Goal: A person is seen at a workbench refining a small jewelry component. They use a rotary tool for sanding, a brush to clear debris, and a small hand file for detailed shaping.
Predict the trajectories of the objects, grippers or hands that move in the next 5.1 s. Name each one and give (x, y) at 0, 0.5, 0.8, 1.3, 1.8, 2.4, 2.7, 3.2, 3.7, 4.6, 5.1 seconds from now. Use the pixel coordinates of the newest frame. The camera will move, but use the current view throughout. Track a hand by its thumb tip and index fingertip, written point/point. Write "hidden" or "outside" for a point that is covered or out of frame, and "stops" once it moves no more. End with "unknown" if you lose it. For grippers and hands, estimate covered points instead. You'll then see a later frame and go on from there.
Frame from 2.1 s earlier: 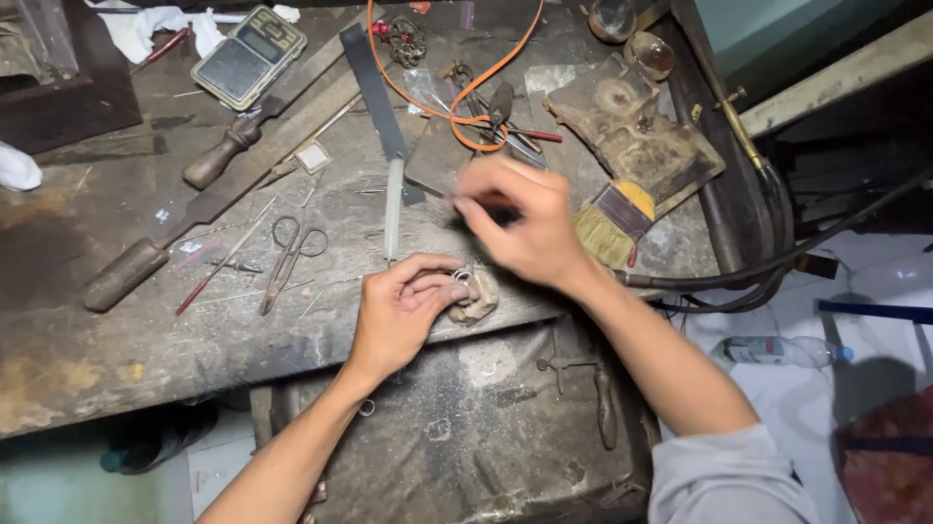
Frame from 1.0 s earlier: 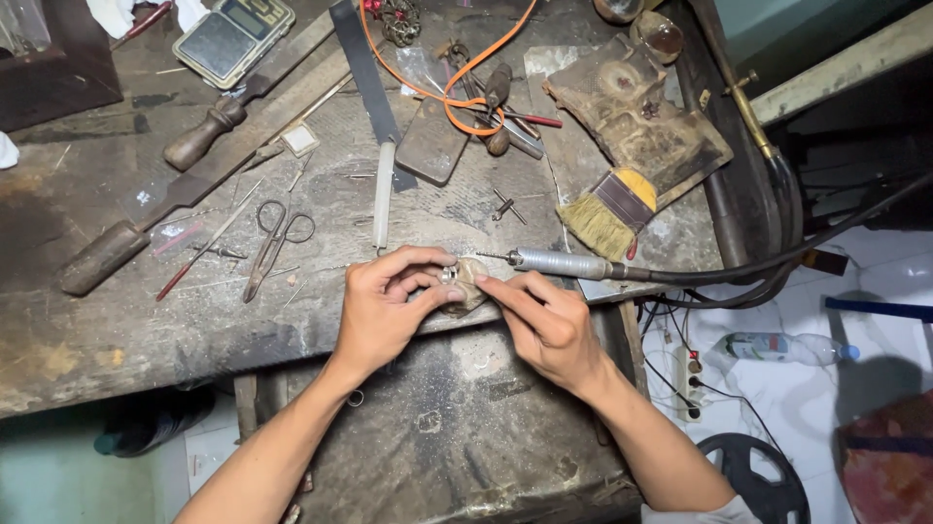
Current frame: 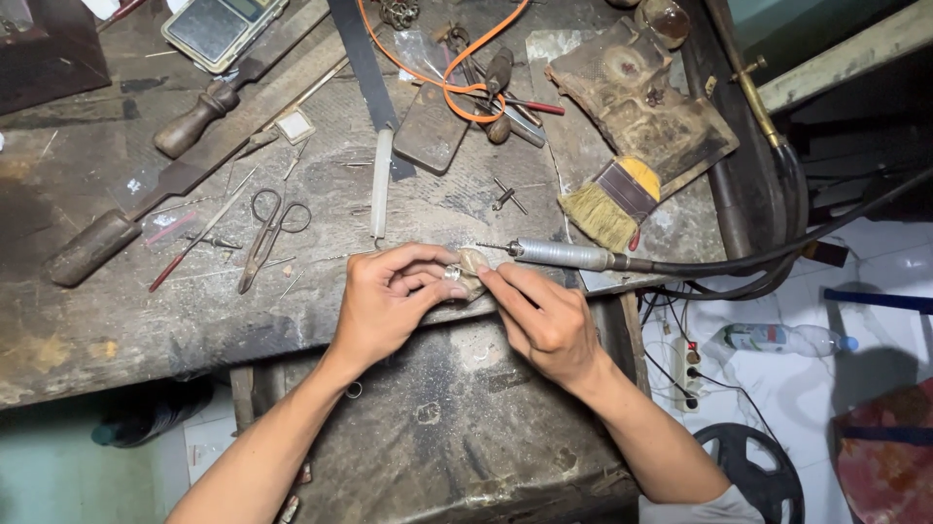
silver ring: (452, 272) (452, 273) (455, 274) (455, 275) (456, 275) (454, 277) (455, 275) (456, 277) (452, 270) (485, 294) (480, 294)
right hand: (495, 294)/(480, 277) (501, 291)/(481, 279) (503, 300)/(484, 281) (501, 293)/(484, 283) (501, 287)/(483, 283) (502, 292)/(482, 280) (501, 289)/(482, 281) (508, 324)/(490, 294) (496, 313)/(526, 271) (482, 305)/(540, 236) (479, 306)/(541, 236)

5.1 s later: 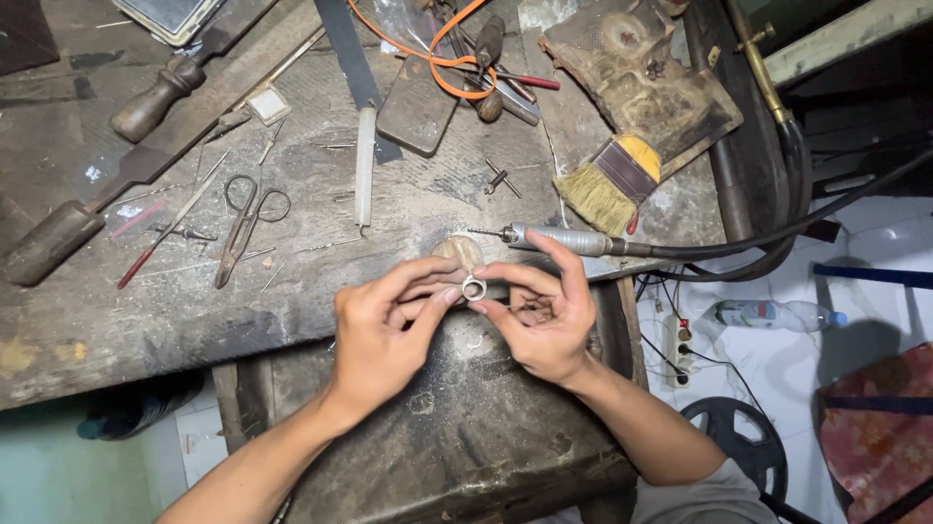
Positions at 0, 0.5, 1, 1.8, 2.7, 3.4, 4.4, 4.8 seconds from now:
silver ring: (474, 288) (470, 289) (467, 289) (459, 297) (408, 263) (383, 284) stops
small needle file: hidden (510, 312) hidden hidden (533, 165) stops
yellow-handled brush: (609, 183) (609, 183) (609, 183) (609, 183) (609, 183) (605, 184) (456, 199) (531, 236)
silver rotary tool handpiece: (566, 240) (566, 240) (566, 240) (566, 240) (566, 240) (566, 240) (559, 131) (553, 129)
left hand: (452, 296)/(453, 264) (457, 291)/(469, 263) (448, 284)/(467, 261) (466, 305)/(457, 258) (412, 268)/(419, 257) (453, 365)/(467, 331) (522, 91)/(560, 60) (421, 253)/(418, 222)
right hand: (472, 299)/(537, 225) (474, 295)/(517, 246) (475, 296)/(508, 231) (530, 280)/(514, 261) (570, 169)/(559, 162) (591, 197)/(637, 127) (500, 219)/(454, 213) (581, 222)/(527, 238)

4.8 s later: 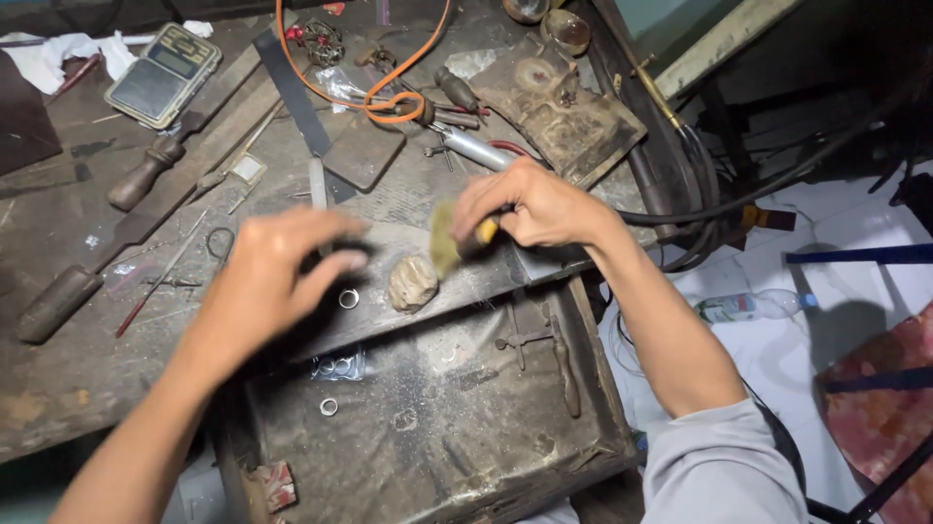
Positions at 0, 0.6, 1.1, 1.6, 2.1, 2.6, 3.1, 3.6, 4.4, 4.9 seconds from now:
silver ring: (348, 298) (362, 317) (353, 356) (309, 281) (316, 367) (273, 361) hidden hidden (357, 306) hidden
yellow-handled brush: (461, 236) (493, 261) (496, 284) (469, 278) (414, 254) (375, 296) (341, 330) (376, 404) (391, 209) (391, 209)
silver rotary tool handpiece: (478, 150) (478, 150) (478, 150) (478, 150) (478, 150) (478, 150) (478, 150) (478, 150) (469, 144) (467, 231)
left hand: (368, 259)/(365, 236) (361, 330)/(366, 304) (361, 364)/(358, 345) (317, 285)/(322, 266) (330, 368)/(329, 352) (287, 366)/(281, 350) (324, 409)/(343, 397) (356, 398)/(375, 378) (364, 318)/(349, 304) (375, 323)/(350, 283)
right hand: (508, 222)/(463, 241) (524, 271)/(480, 257) (546, 309)/(502, 282) (502, 295)/(467, 285) (444, 257)/(418, 201) (391, 300)/(317, 245) (389, 343)/(308, 332) (385, 410)/(392, 392) (442, 177)/(454, 138) (447, 246)/(462, 227)

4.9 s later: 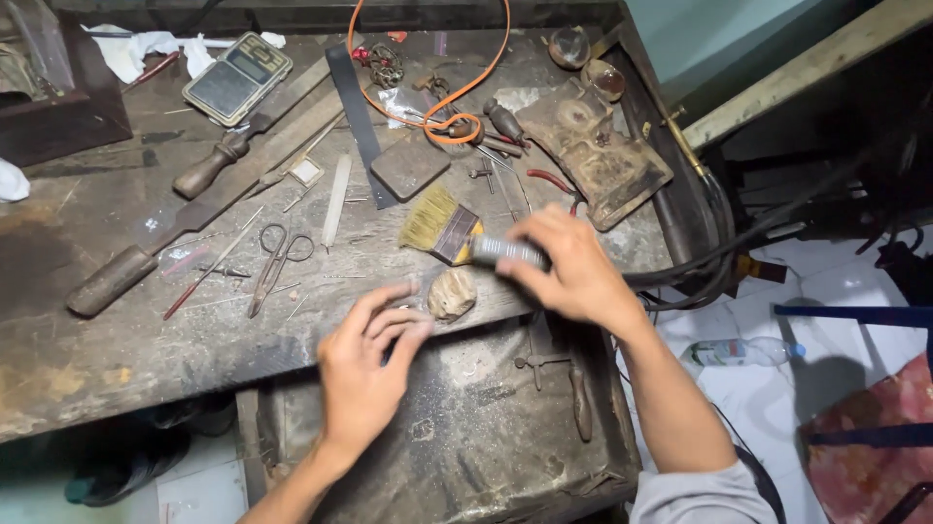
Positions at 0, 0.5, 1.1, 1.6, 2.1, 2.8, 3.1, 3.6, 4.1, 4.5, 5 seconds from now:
silver rotary tool handpiece: (510, 253) (496, 317) (494, 320) (494, 325) (501, 323) (482, 322) (473, 321) (527, 294) (517, 304) (511, 315) (514, 334)
metal chuck key: (481, 173) (484, 179) (489, 186) (478, 332) (455, 340) hidden hidden hidden hidden hidden hidden
left hand: (430, 329)/(410, 290) (440, 323)/(442, 316) (451, 334)/(450, 317) (452, 343)/(453, 320) (453, 344)/(454, 330) (430, 325)/(431, 324) (426, 325)/(425, 326) (293, 283)/(286, 277) (276, 289)/(263, 272) (297, 314)/(287, 279) (444, 331)/(453, 315)
right hand: (498, 265)/(511, 249) (482, 182)/(495, 160) (497, 195)/(495, 188) (484, 346)/(484, 329) (459, 358)/(460, 339) (444, 370)/(432, 316) (462, 365)/(441, 342) (520, 304)/(508, 284) (512, 311)/(505, 297) (508, 322)/(501, 308) (500, 349)/(496, 312)

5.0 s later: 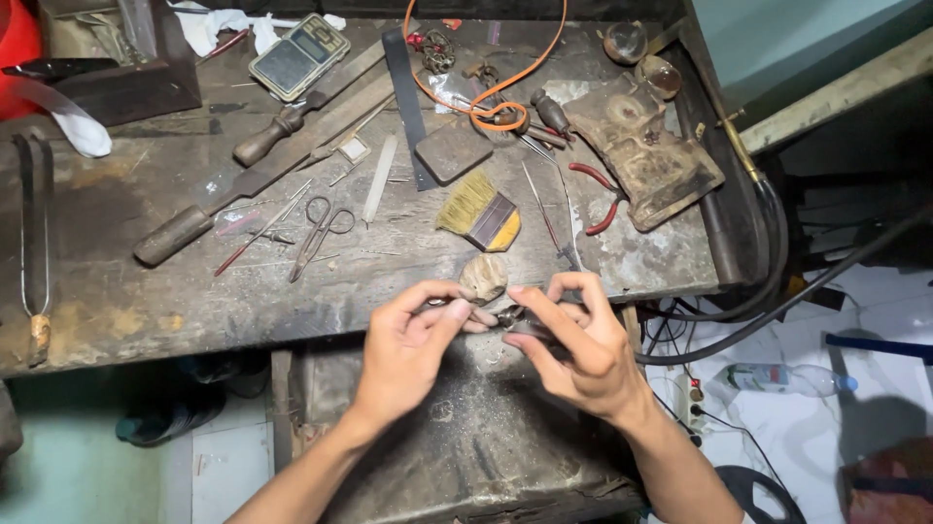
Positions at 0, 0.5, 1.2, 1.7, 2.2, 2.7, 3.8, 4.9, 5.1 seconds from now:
silver rotary tool handpiece: (536, 320) (541, 319) (541, 308) (546, 313) (555, 315) (548, 313) (536, 313) (546, 312) (538, 311)
metal chuck key: hidden hidden hidden (499, 304) (501, 313) (503, 314) (515, 327) (516, 301) (516, 296)
left hand: (466, 308)/(476, 294) (477, 310)/(480, 298) (492, 332)/(483, 297) (490, 315)/(487, 298) (493, 320)/(490, 304) (495, 318)/(491, 295) (499, 318)/(505, 304) (495, 313)/(499, 298) (496, 312)/(497, 298)
right hand: (520, 332)/(520, 294) (510, 336)/(522, 291) (510, 323)/(500, 286) (508, 323)/(503, 319) (506, 324)/(498, 315) (524, 322)/(508, 323) (557, 351)/(531, 323) (520, 326)/(498, 298) (531, 314)/(511, 303)

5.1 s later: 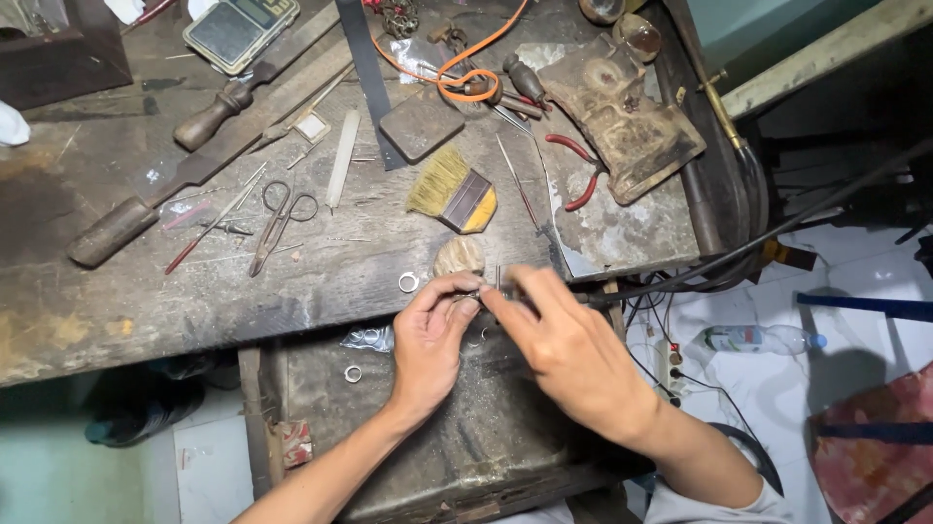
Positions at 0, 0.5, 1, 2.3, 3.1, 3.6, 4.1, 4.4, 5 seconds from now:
silver rotary tool handpiece: (519, 295) (535, 293) (538, 291) (535, 290) (531, 289) (534, 290) (529, 293) (531, 294) (538, 303)
metal chuck key: (494, 284) (496, 283) (503, 285) (507, 283) (499, 285) (491, 292) (488, 284) (489, 294) (503, 309)
left hand: (474, 299)/(476, 284) (476, 298)/(473, 284) (477, 301)/(472, 279) (481, 305)/(474, 272) (478, 297)/(476, 285) (478, 298)/(476, 286) (470, 294)/(470, 292) (476, 294)/(477, 293) (494, 316)/(488, 297)
right hand: (511, 302)/(489, 291) (512, 312)/(492, 294) (526, 316)/(493, 287) (540, 322)/(499, 286) (511, 306)/(490, 297) (505, 305)/(499, 293) (493, 315)/(489, 304) (510, 325)/(500, 311) (506, 317)/(510, 322)

